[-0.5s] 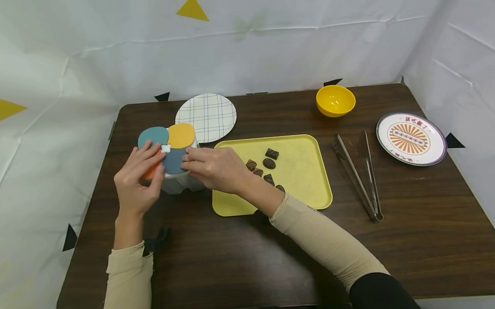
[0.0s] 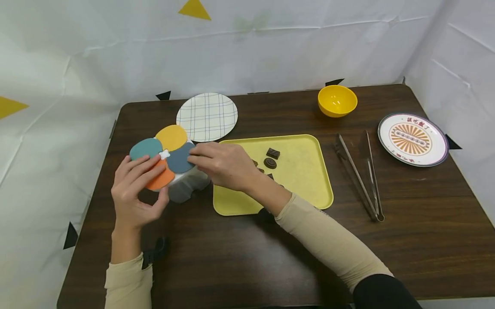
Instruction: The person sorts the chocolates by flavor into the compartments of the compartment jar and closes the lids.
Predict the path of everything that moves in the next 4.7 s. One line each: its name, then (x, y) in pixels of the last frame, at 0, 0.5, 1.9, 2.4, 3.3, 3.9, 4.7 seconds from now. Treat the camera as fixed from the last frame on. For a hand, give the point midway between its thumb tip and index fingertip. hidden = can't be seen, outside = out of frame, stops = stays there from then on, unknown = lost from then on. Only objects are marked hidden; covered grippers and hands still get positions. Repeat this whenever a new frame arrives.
orange jar lid: (160, 177) (169, 176) (177, 174) (179, 173) (180, 172) (179, 170) (178, 157)
left hand: (170, 174) (170, 177) (188, 173) (187, 171) (188, 168) (187, 166) (179, 157)
right hand: (197, 162) (195, 165) (191, 173) (191, 172) (193, 170) (192, 167) (196, 150)

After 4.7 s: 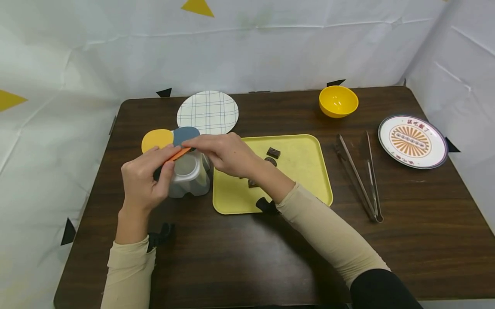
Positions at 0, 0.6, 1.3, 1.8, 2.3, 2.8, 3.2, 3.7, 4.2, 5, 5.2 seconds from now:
metal tongs: (364, 179) (364, 179) (364, 179) (364, 179) (364, 179) (364, 179) (363, 171) (362, 171) (362, 170) (313, 175) (309, 177)
right hand: (197, 148) (201, 143) (201, 155) (232, 159) (293, 154) (349, 153) (359, 159) (358, 159) (358, 159) (303, 177) (297, 178)

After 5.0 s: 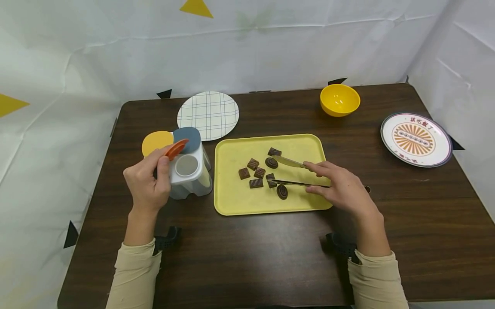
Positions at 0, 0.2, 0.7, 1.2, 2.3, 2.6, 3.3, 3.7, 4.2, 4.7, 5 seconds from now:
metal tongs: (314, 176) (311, 178) (305, 175) (306, 174) (267, 150) (242, 150) (229, 151) (230, 150) (250, 154) (286, 176) (290, 181)
dark rectangular chocolate: (271, 180) (271, 180) (271, 180) (270, 177) (223, 156) (198, 159) (186, 160) hidden hidden hidden hidden
right hand: (304, 177) (299, 179) (295, 176) (296, 175) (261, 154) (238, 152) (224, 154) (225, 154) (246, 159) (279, 178) (283, 183)

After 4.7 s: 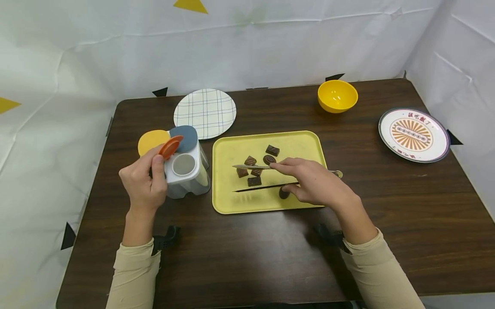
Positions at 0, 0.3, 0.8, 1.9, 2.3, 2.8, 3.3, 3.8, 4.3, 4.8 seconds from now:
metal tongs: (284, 175) (288, 179) (287, 178) (289, 171) (281, 161) (255, 156) (263, 174) (257, 176) (263, 173) (272, 163)
dark rectangular chocolate: (254, 181) (254, 181) (254, 181) (251, 172) (239, 161) (226, 178) (226, 178) (223, 181) (225, 177) (222, 167)
right hand: (278, 177) (282, 181) (282, 180) (283, 173) (277, 164) (256, 158) (257, 174) (252, 176) (259, 174) (268, 166)

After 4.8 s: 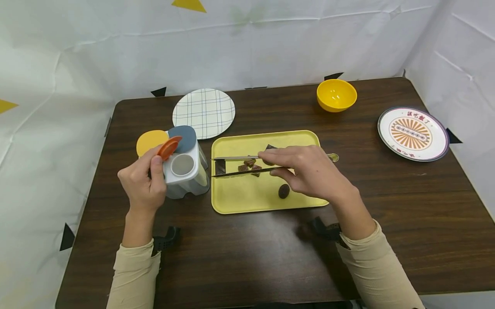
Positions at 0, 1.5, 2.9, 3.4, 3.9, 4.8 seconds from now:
metal tongs: (271, 163) (233, 159) (303, 152) (305, 152) (305, 152) (283, 145)
dark rectangular chocolate: (271, 147) (271, 147) (271, 147) (274, 144) (273, 144) (241, 140)
right hand: (267, 166) (233, 160) (297, 153) (298, 153) (298, 152) (277, 147)

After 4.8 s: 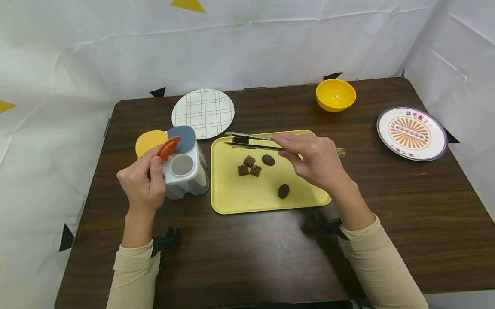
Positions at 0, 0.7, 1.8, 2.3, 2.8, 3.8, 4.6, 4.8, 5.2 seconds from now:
metal tongs: (282, 145) (231, 157) (231, 157) (290, 150) (345, 161) (365, 171) stops
dark rectangular chocolate: (241, 141) (189, 162) hidden hidden hidden hidden hidden hidden hidden
right hand: (276, 147) (232, 158) (232, 159) (286, 149) (336, 152) (362, 162) stops

